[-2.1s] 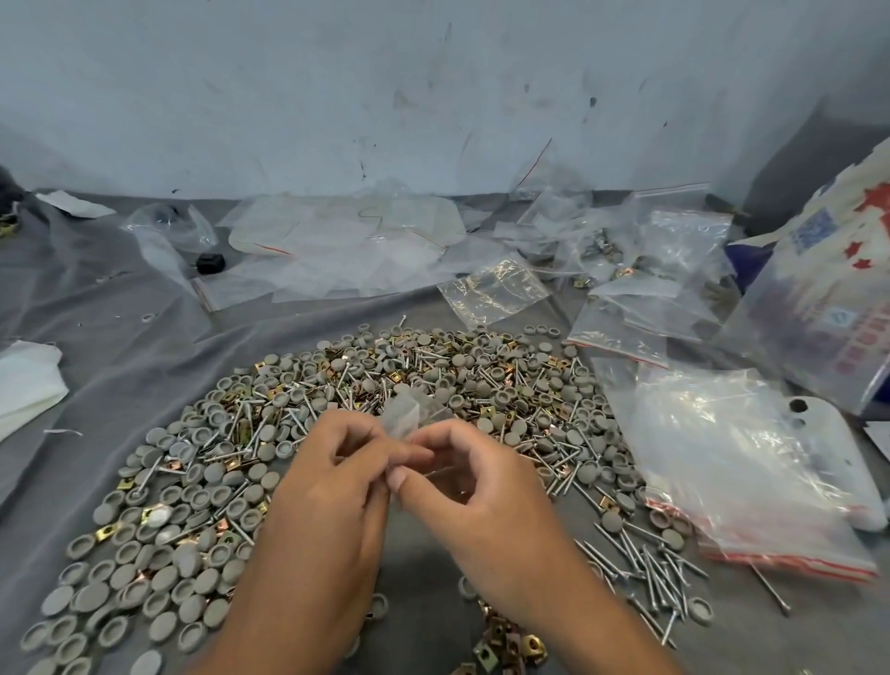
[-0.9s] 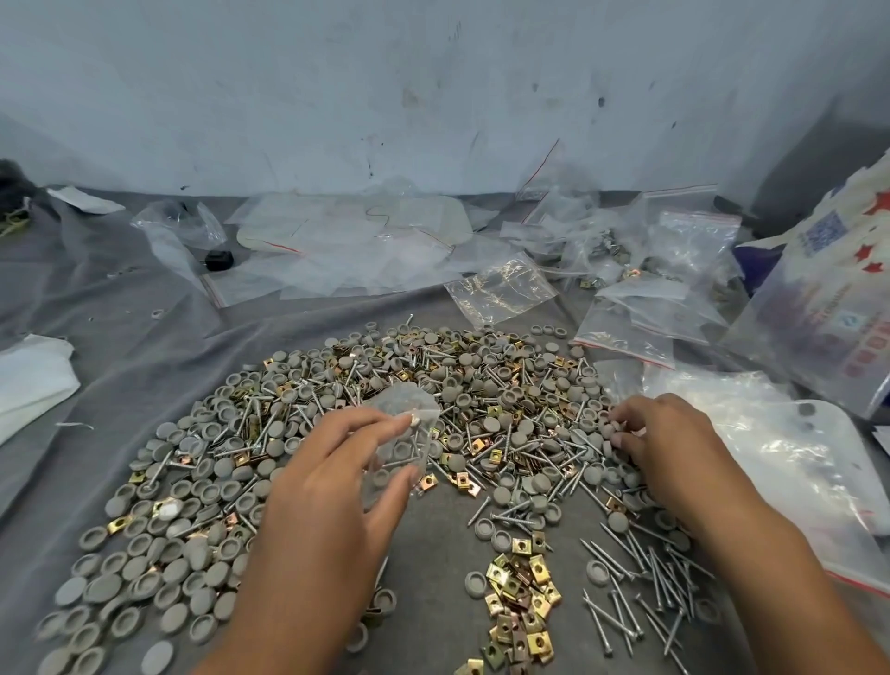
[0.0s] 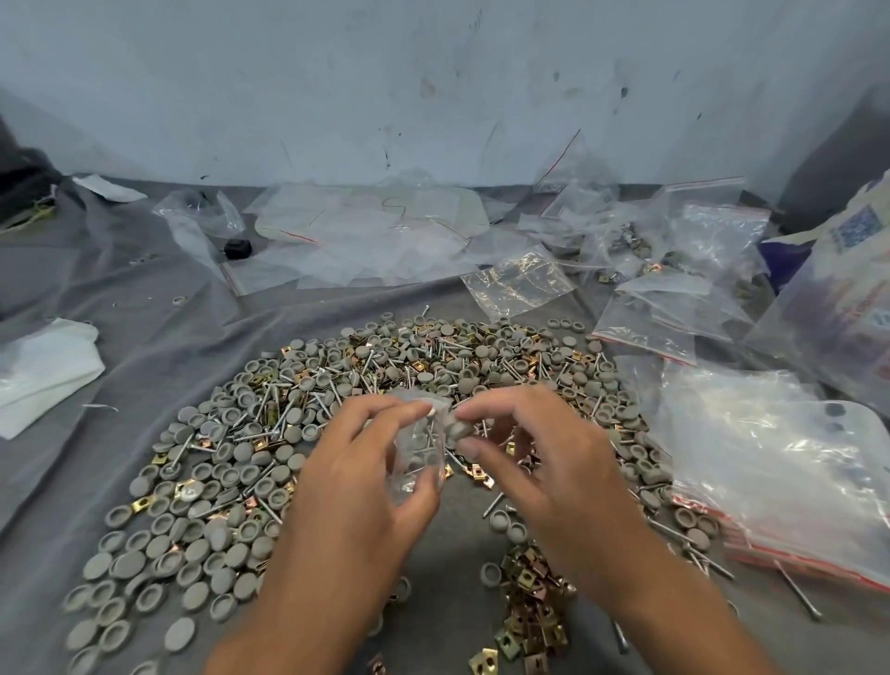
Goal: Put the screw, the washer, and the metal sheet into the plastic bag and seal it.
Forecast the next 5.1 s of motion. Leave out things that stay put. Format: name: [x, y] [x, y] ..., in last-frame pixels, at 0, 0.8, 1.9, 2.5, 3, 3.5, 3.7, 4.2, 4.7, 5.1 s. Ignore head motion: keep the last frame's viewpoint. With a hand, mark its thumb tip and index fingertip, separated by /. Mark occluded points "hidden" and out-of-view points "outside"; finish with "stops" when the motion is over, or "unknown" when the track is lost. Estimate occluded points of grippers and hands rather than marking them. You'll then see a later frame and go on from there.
small clear zip bag: [420, 438] [413, 435] [411, 426] [418, 438] [417, 439] [412, 435] [408, 434] [415, 434] [407, 444] [402, 453]
gray plastic washer: hidden hidden [618, 448] [436, 446] hidden hidden hidden hidden hidden hidden
pair of gray plastic washers: hidden hidden hidden hidden hidden hidden hidden [526, 400] [516, 367] [426, 446]
left hand: [438, 481]/[435, 411] [419, 472]/[431, 399] [396, 466]/[426, 394] [431, 482]/[438, 401] [432, 482]/[442, 406] [424, 477]/[429, 402] [423, 475]/[424, 400] [430, 474]/[435, 397] [425, 483]/[428, 406] [428, 484]/[425, 408]
right hand: [461, 438]/[451, 410] [610, 403]/[597, 379] [613, 456]/[615, 450] [447, 449]/[436, 423] [421, 440]/[432, 427] [524, 397]/[513, 361] [524, 398]/[513, 376] [519, 399]/[518, 394] [510, 368]/[513, 363] [417, 455]/[419, 427]

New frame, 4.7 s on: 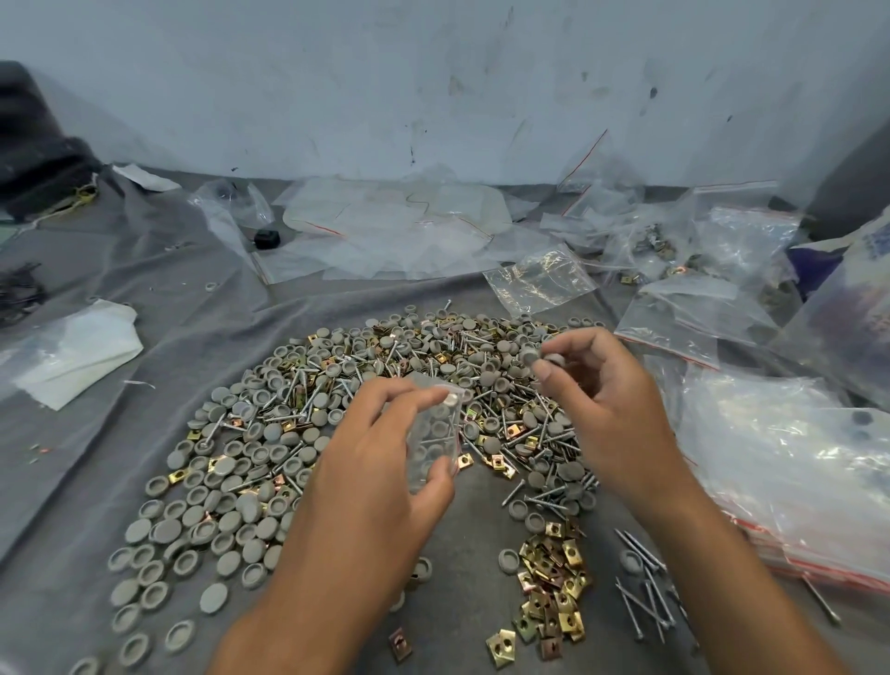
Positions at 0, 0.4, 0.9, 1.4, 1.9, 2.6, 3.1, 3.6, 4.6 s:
small clear zip bag: [434, 429] [429, 437] [384, 381] [384, 366] [430, 377] [457, 405] [456, 408] [460, 427] [451, 426]
pair of gray plastic washers: [542, 359] [453, 431] hidden hidden hidden hidden hidden hidden hidden
bunch of brass sheet-metal clips: hidden hidden hidden hidden hidden [489, 426] [484, 439] [487, 445] [476, 442]
left hand: [451, 466]/[455, 392] [453, 468]/[452, 395] [404, 402]/[388, 332] [367, 382]/[391, 341] [415, 395]/[424, 366] [509, 453]/[491, 389] [500, 460]/[485, 415] [503, 475]/[483, 449] [472, 452]/[470, 456]
right hand: [535, 360]/[539, 355] [445, 439]/[447, 412] [463, 432]/[467, 434] [503, 561]/[503, 509] [534, 519]/[521, 509] [501, 424]/[483, 410] [500, 455]/[507, 405] [492, 456]/[504, 427] [483, 456]/[474, 435]

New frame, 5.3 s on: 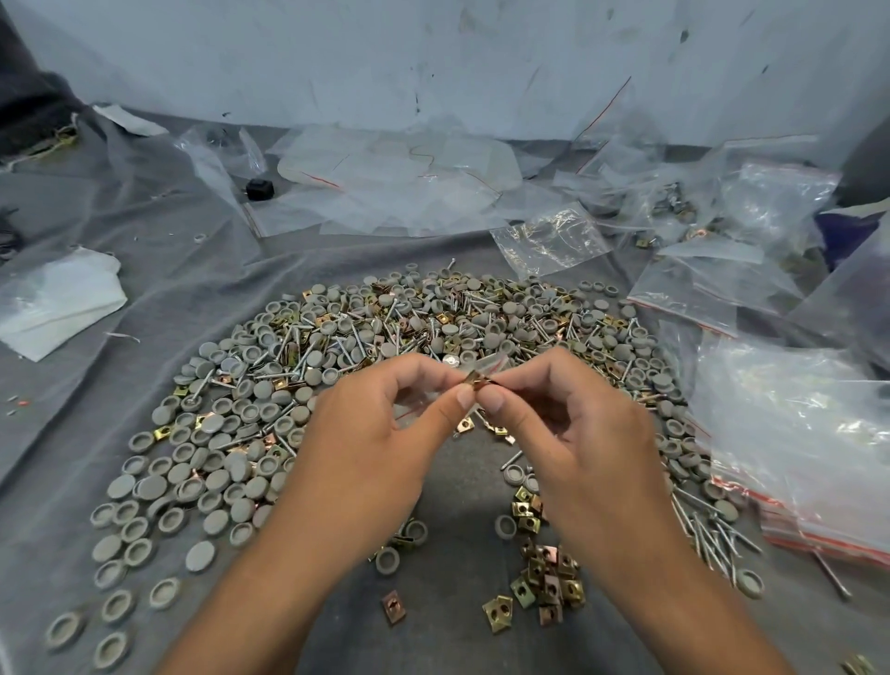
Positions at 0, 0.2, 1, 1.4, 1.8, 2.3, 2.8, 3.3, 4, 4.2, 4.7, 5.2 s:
small clear zip bag: [459, 383] [468, 380] [476, 428] [466, 410] [471, 407] [463, 405] [451, 406] [452, 400] [453, 397] [455, 391] [434, 359] [435, 370]
bunch of brass sheet-metal clips: [477, 381] [480, 392] [502, 444] [485, 403] [494, 398] [496, 398] [503, 403] [474, 419] hidden hidden hidden hidden
brass sheet-metal clip: hidden hidden hidden [464, 538] [464, 538] [464, 538] [464, 538] [464, 538] [464, 538] [464, 538] [464, 538] [472, 436]
left hand: [473, 390]/[476, 397] [472, 394]/[482, 397] [502, 446]/[484, 450] [482, 420]/[473, 423] [475, 397]/[494, 412] [470, 418]/[511, 405] [497, 440]/[507, 406] [508, 468]/[508, 404] [473, 423]/[486, 348] [467, 415]/[481, 346] [442, 390]/[442, 313] [436, 402]/[444, 320]
right hand: [480, 395]/[488, 396] [492, 406]/[492, 406] [501, 446]/[517, 446] [484, 406]/[492, 413] [489, 404]/[498, 405] [487, 408]/[497, 400] [490, 416]/[490, 395] [472, 429]/[470, 402] [484, 400]/[485, 365] [491, 390]/[479, 369] [454, 543]/[460, 464] [479, 429]/[464, 416]

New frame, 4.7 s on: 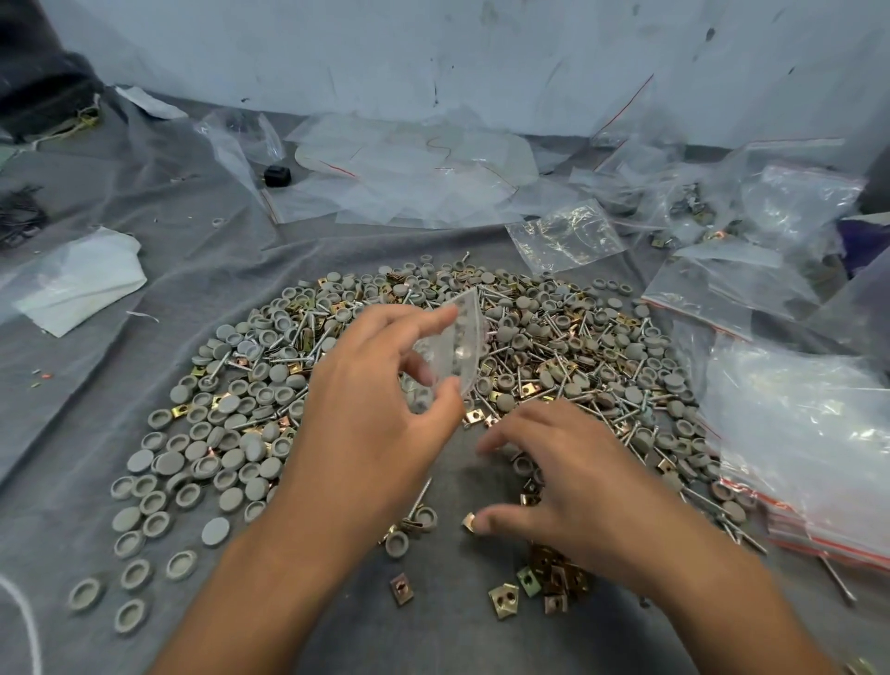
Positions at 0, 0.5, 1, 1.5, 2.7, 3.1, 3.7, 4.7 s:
small clear zip bag: [451, 348] [451, 359] [467, 362] [461, 363] [465, 369] [468, 369] [462, 365] [473, 373]
brass sheet-metal clip: [471, 522] [489, 424] hidden hidden hidden hidden hidden hidden
brass sheet-metal clip: hidden hidden [493, 422] [495, 417] [498, 380] [504, 354] hidden hidden
left hand: [457, 379]/[460, 303] [452, 390]/[462, 310] [471, 397]/[482, 312] [467, 396]/[474, 315] [471, 404]/[483, 320] [477, 404]/[486, 320] [473, 401]/[478, 315] [486, 410]/[495, 320]
right hand: [463, 529]/[471, 454] [492, 419]/[478, 405] [530, 351]/[533, 336] [494, 406]/[490, 404] [497, 383]/[491, 372] [506, 361]/[506, 327] [509, 402]/[508, 379] [525, 356]/[531, 323]

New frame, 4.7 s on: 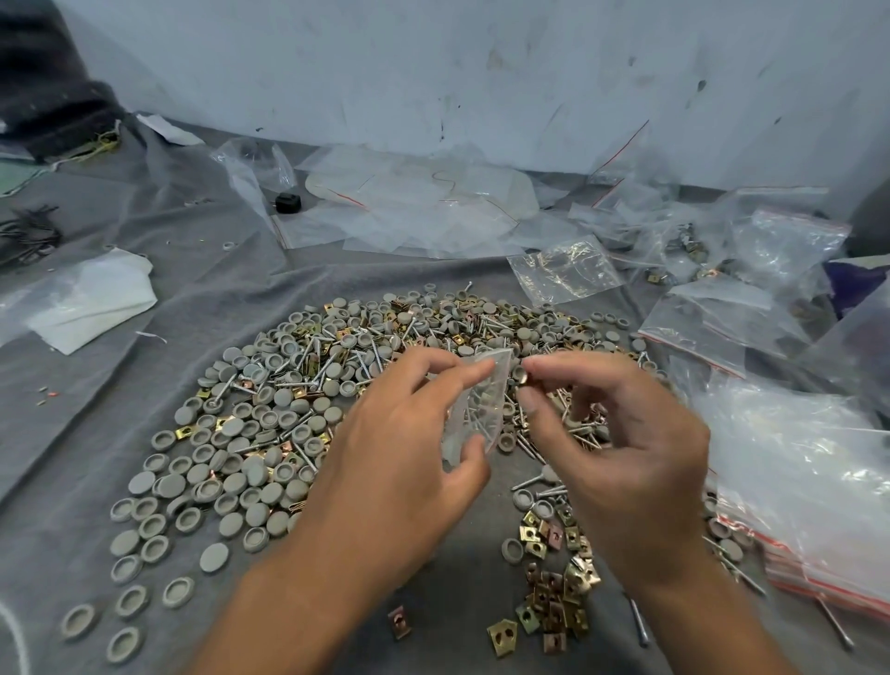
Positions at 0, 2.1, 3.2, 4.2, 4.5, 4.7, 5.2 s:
small clear zip bag: [477, 405] [322, 375] [386, 413] [397, 412] [398, 412] stops
long silver screw: hidden hidden hidden hidden [475, 383] [463, 373] [410, 420]
left hand: [489, 442]/[499, 354] [254, 338]/[289, 298] [406, 441]/[406, 361] [413, 437]/[413, 356] [416, 437]/[419, 357] [427, 446]/[426, 362] [426, 446]/[425, 372]
right hand: [528, 390]/[535, 360] [497, 436]/[490, 406] [471, 416]/[467, 409] [472, 425]/[467, 396] [474, 393]/[458, 369] [458, 389]/[441, 376] [419, 418]/[415, 392]

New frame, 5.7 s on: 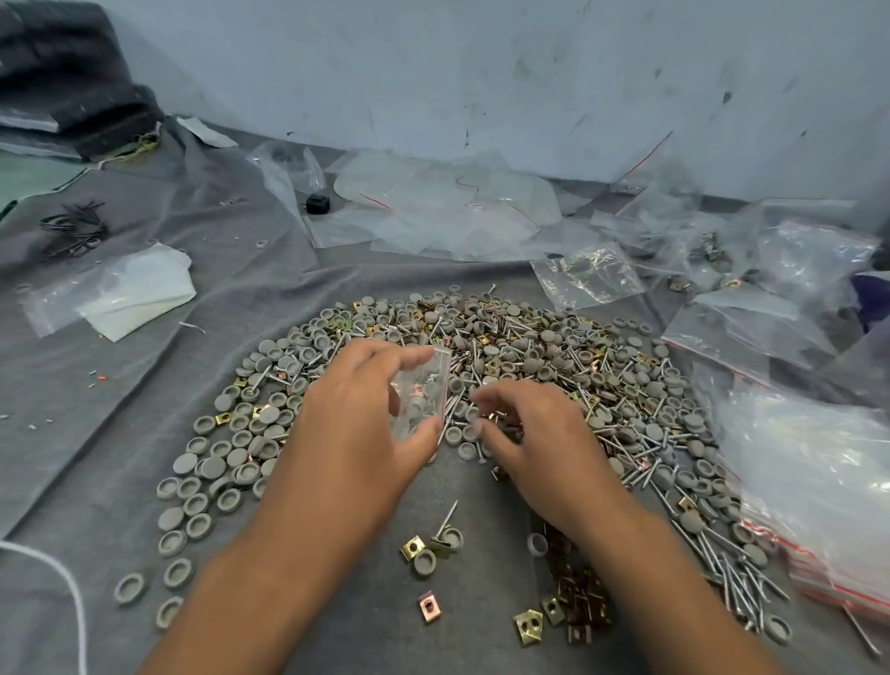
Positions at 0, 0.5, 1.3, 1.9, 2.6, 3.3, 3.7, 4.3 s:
small clear zip bag: [420, 390] [407, 387] [413, 386] [416, 389] [420, 391] [442, 407] [442, 406] [497, 419]
long silver screws: hidden hidden [499, 400] [497, 445] [501, 398] [462, 395] hidden hidden
left hand: [439, 423]/[437, 346] [432, 410]/[427, 342] [433, 416]/[429, 340] [438, 417]/[434, 343] [441, 423]/[440, 349] [460, 435]/[458, 361] [463, 425]/[464, 358] [454, 352]/[440, 326]
right hand: [472, 415]/[464, 392] [458, 419]/[450, 397] [502, 385]/[486, 374] [474, 445]/[489, 424] [481, 400]/[499, 398] [461, 386]/[445, 359] [457, 409]/[456, 377] [531, 355]/[523, 360]

